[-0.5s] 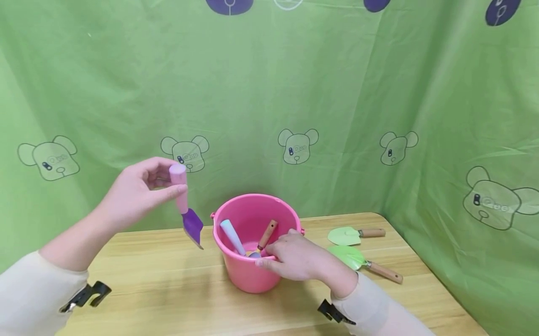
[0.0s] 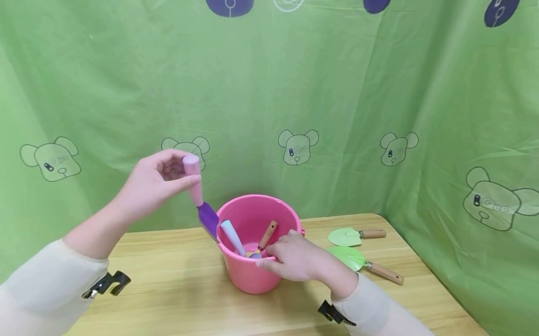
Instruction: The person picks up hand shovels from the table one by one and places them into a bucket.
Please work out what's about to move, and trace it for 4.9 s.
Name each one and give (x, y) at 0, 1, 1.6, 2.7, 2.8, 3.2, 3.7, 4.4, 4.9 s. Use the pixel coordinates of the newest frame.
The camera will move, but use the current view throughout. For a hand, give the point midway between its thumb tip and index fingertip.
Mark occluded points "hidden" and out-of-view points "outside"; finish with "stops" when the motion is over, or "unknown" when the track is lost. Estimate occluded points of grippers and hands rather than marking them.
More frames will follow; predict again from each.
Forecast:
purple shovel with pink handle: (200, 203) (226, 204) (234, 213) (242, 223) (243, 223) (245, 222) (247, 221) (249, 228) (248, 230)
left hand: (212, 170) (235, 176) (245, 188) (256, 202) (257, 202) (260, 200) (262, 201) (266, 210) (264, 214)

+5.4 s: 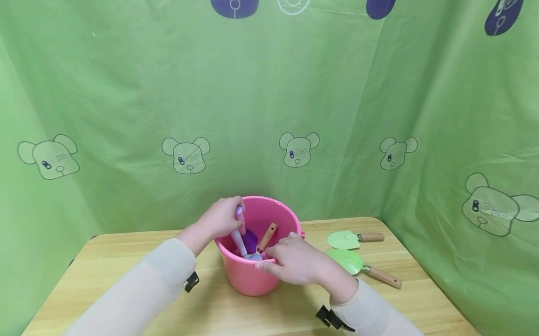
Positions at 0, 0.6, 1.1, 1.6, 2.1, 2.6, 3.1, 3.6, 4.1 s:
left hand: (255, 217) (254, 219) (255, 221) (254, 220) (254, 219) (255, 216) (253, 208) (257, 226) (260, 244)

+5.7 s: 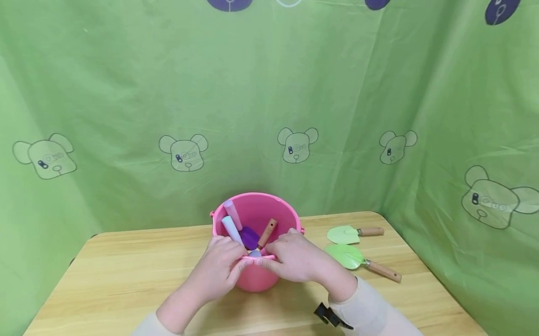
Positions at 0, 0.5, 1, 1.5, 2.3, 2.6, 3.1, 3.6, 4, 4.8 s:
right hand: (275, 260) (276, 259) (278, 261) (276, 258) (293, 249) (305, 246) (336, 239) (353, 245) (364, 248) (376, 253)

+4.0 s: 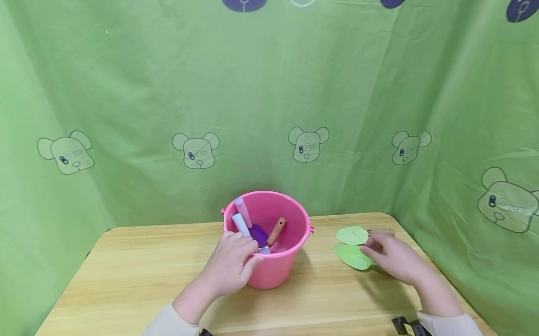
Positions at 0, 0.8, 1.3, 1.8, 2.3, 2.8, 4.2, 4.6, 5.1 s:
green shovel with wooden handle: (370, 263) (370, 263) (372, 263) (372, 262) (373, 260) (373, 259) (373, 261) (371, 258) (368, 251)
right hand: (375, 249) (387, 255) (392, 261) (392, 262) (391, 262) (392, 264) (398, 271) (397, 268) (388, 256)

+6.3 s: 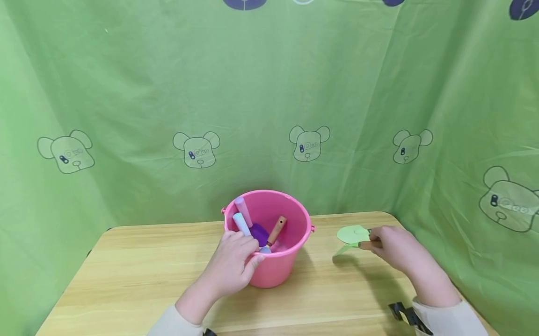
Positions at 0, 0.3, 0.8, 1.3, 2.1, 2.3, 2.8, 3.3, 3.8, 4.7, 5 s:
green shovel with wooden handle: (359, 245) (357, 245) (354, 248) (351, 249) (350, 250) (350, 249) (352, 245) (355, 233) (349, 223) (333, 199) (322, 195)
right hand: (381, 246) (379, 244) (376, 244) (372, 245) (367, 245) (367, 245) (369, 242) (375, 230) (370, 222) (356, 196) (346, 192)

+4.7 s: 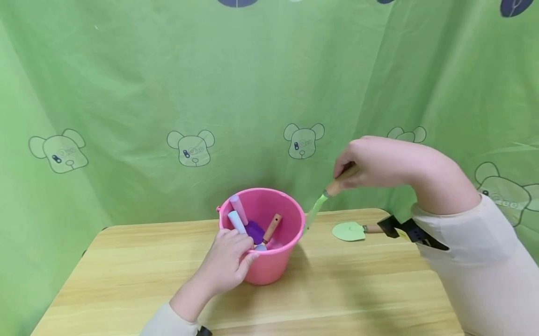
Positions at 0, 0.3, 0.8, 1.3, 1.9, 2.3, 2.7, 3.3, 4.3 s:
green shovel with wooden handle: (325, 196) (315, 193) (301, 204) (293, 218) (291, 225) (287, 231) (285, 236) (282, 239) (280, 237)
right hand: (348, 193) (338, 189) (322, 200) (312, 213) (308, 218) (303, 225) (298, 231) (297, 235) (292, 217)

